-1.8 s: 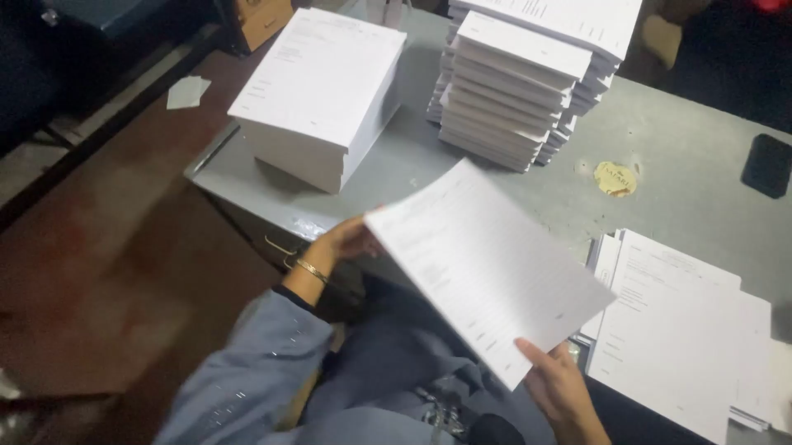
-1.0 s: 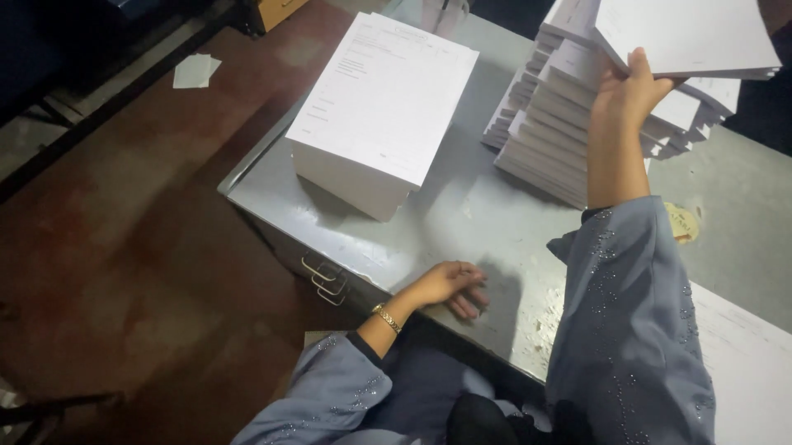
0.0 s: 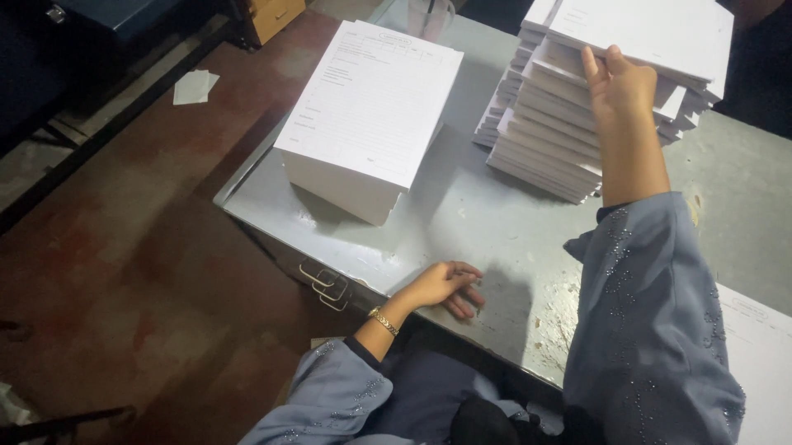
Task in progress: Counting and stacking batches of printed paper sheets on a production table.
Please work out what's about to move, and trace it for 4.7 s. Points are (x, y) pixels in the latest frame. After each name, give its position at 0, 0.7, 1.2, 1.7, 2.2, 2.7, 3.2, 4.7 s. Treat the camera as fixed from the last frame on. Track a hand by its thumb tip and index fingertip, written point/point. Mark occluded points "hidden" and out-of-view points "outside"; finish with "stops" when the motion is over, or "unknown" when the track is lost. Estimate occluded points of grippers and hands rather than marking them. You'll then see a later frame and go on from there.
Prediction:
batch of printed white sheets: (760, 366) (760, 366) (760, 366) (752, 391) (749, 391) (749, 391) (694, 333) (527, 336)
left hand: (476, 277)/(481, 278) (467, 284)/(471, 282) (474, 286)/(479, 285) (477, 289)/(481, 286) (479, 290)/(483, 288) (487, 296)/(488, 297) (482, 277)/(506, 299) (499, 310)/(489, 302)
right hand: (611, 46)/(608, 55) (645, 351)/(660, 337) (639, 406)/(687, 405) (654, 402)/(688, 406) (692, 411)/(691, 414) (697, 434)/(703, 407) (662, 415)/(656, 392) (559, 330)/(550, 323)

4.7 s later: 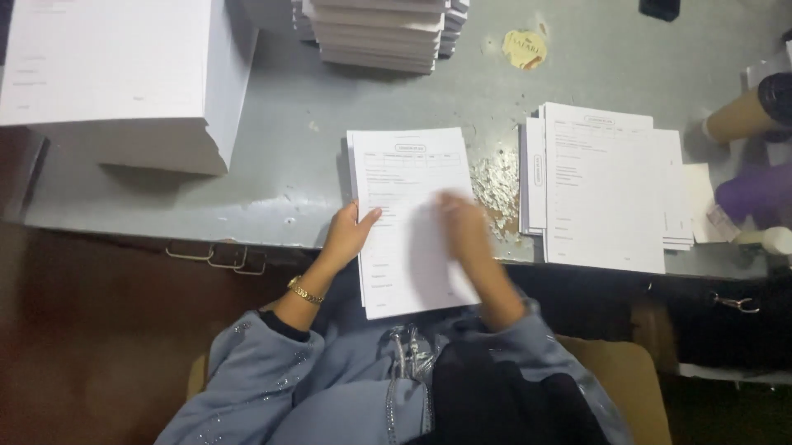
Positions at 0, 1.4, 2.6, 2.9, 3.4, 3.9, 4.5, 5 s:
batch of printed white sheets: (412, 220) (413, 211) (415, 214) (415, 212) (428, 213) (440, 232) (447, 218) (444, 178)
left hand: (385, 207)/(378, 202) (381, 208)/(328, 167) (381, 199)/(358, 178) (373, 201)/(343, 159) (388, 210)/(360, 164) (408, 258)/(355, 227) (369, 256)/(351, 233) (357, 215)/(331, 175)
right hand: (451, 203)/(444, 199) (585, 236)/(585, 202) (542, 216)/(572, 205) (600, 213)/(605, 197) (387, 283)/(394, 252) (474, 277)/(478, 266) (511, 258)/(523, 264) (492, 215)/(521, 177)

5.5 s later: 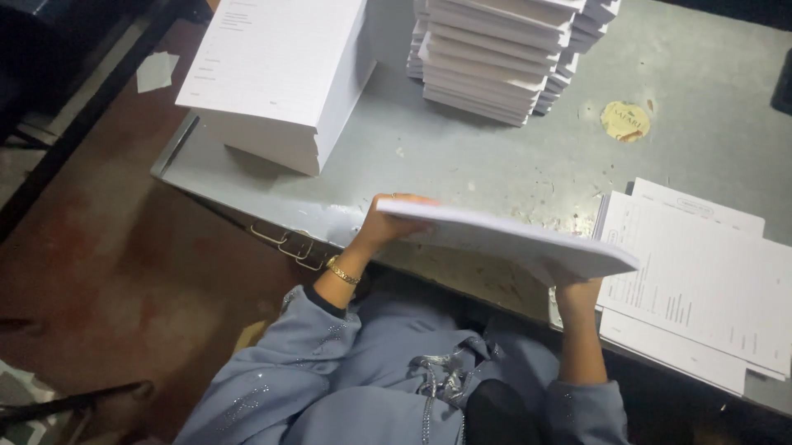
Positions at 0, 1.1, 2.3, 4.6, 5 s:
batch of printed white sheets: (505, 237) (494, 218) (499, 218) hidden hidden
left hand: (438, 234)/(430, 208) (431, 233)/(412, 203) (433, 232)/(411, 220) outside (490, 215)/(507, 222)
right hand: (542, 261)/(584, 236) (540, 262)/(563, 243) (527, 264)/(541, 255) (650, 321)/(666, 298) (670, 327)/(671, 310)

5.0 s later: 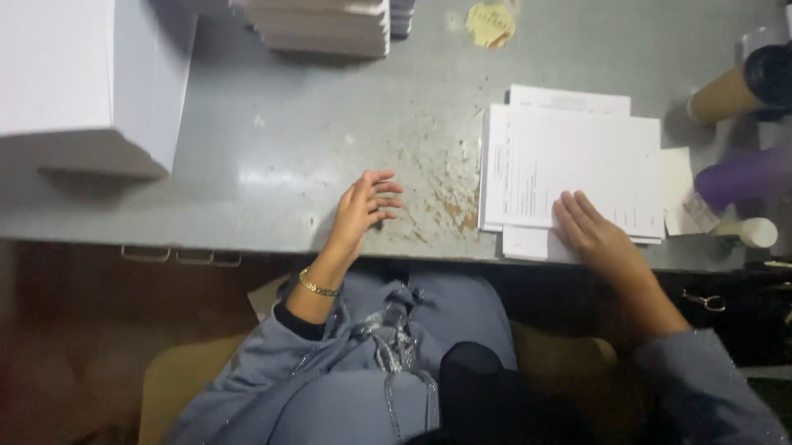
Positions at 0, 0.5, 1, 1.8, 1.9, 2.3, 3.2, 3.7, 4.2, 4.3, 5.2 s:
batch of printed white sheets: (578, 171) (448, 220) (393, 201) (396, 196) (382, 204) (396, 211) stops
left hand: (367, 174)/(390, 174) (405, 209)/(394, 193) (341, 196)/(348, 183) (350, 198)/(357, 198) (340, 188)/(357, 199) (354, 190)/(344, 206) (354, 192)/(336, 183) (338, 187)/(347, 190) (350, 195)/(335, 184) (349, 194)/(333, 182) (339, 204)/(327, 183)
right hand: (561, 231)/(559, 214) (473, 206)/(475, 194) (507, 203)/(519, 206) (495, 233)/(492, 196) (445, 253)/(438, 214) (538, 236)/(548, 200) (502, 208)/(534, 194) (403, 250)/(404, 222) (568, 234)/(561, 211) (572, 224)/(560, 205) (440, 300)/(436, 321)

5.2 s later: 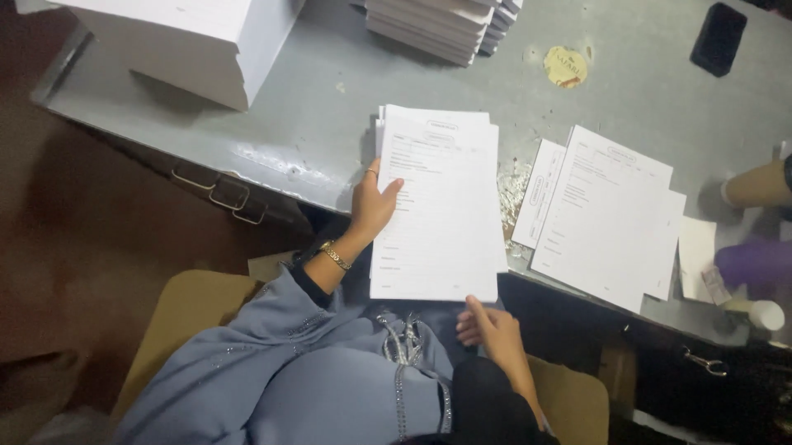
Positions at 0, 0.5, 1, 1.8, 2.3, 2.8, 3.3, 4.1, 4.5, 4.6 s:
batch of printed white sheets: (437, 205) (427, 239) (457, 183) (455, 174) (448, 171) (446, 167) (438, 148) (433, 177) stops
left hand: (397, 181)/(390, 160) (307, 236)/(329, 225) (363, 200)/(344, 195) (390, 177)/(378, 161) (379, 164)/(361, 156) (375, 177)/(360, 160) (373, 171)/(360, 168) (365, 179)/(345, 165) (371, 167)/(351, 153) (371, 174)/(348, 156)
right hand: (467, 296)/(455, 316) (467, 290)/(477, 278) (512, 239)/(530, 224) (492, 195)/(512, 188) (491, 199)/(516, 180) (508, 185)/(582, 157) (438, 172)/(484, 114) (484, 186)/(505, 188) (485, 201)/(500, 203) (480, 205)/(500, 198)

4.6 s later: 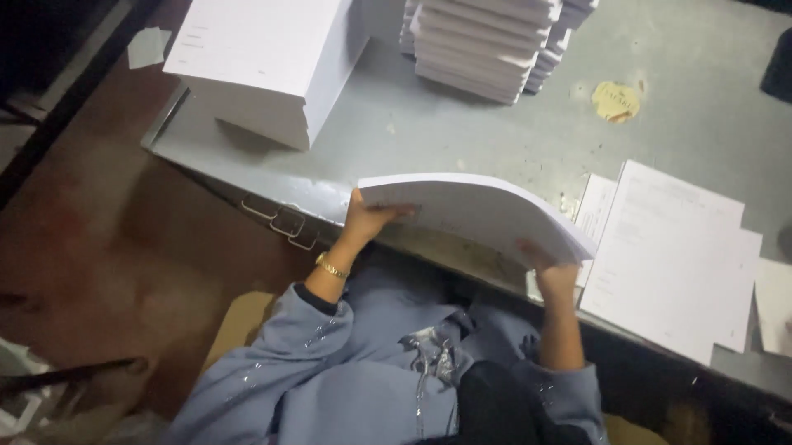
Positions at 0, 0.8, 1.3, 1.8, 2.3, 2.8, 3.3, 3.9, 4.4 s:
batch of printed white sheets: (476, 214) (481, 219) (478, 181) outside outside outside hidden hidden hidden
batch of printed white sheets: (665, 260) (665, 260) (665, 260) (665, 260) (665, 260) (665, 260) (665, 260) (661, 259) (523, 255)
left hand: (414, 210)/(393, 193) (416, 217)/(398, 209) (340, 154)/(387, 167) (407, 188)/(420, 190) (406, 188)/(419, 190) (407, 189)/(419, 188) (406, 197)/(419, 195) (411, 199)/(421, 198) (483, 242)/(486, 250)
right hand: (522, 241)/(543, 235) (515, 261)/(526, 242) (515, 250)/(530, 215) outside outside outside (472, 95)/(480, 89) (577, 290)/(612, 288) (502, 319)/(499, 303)

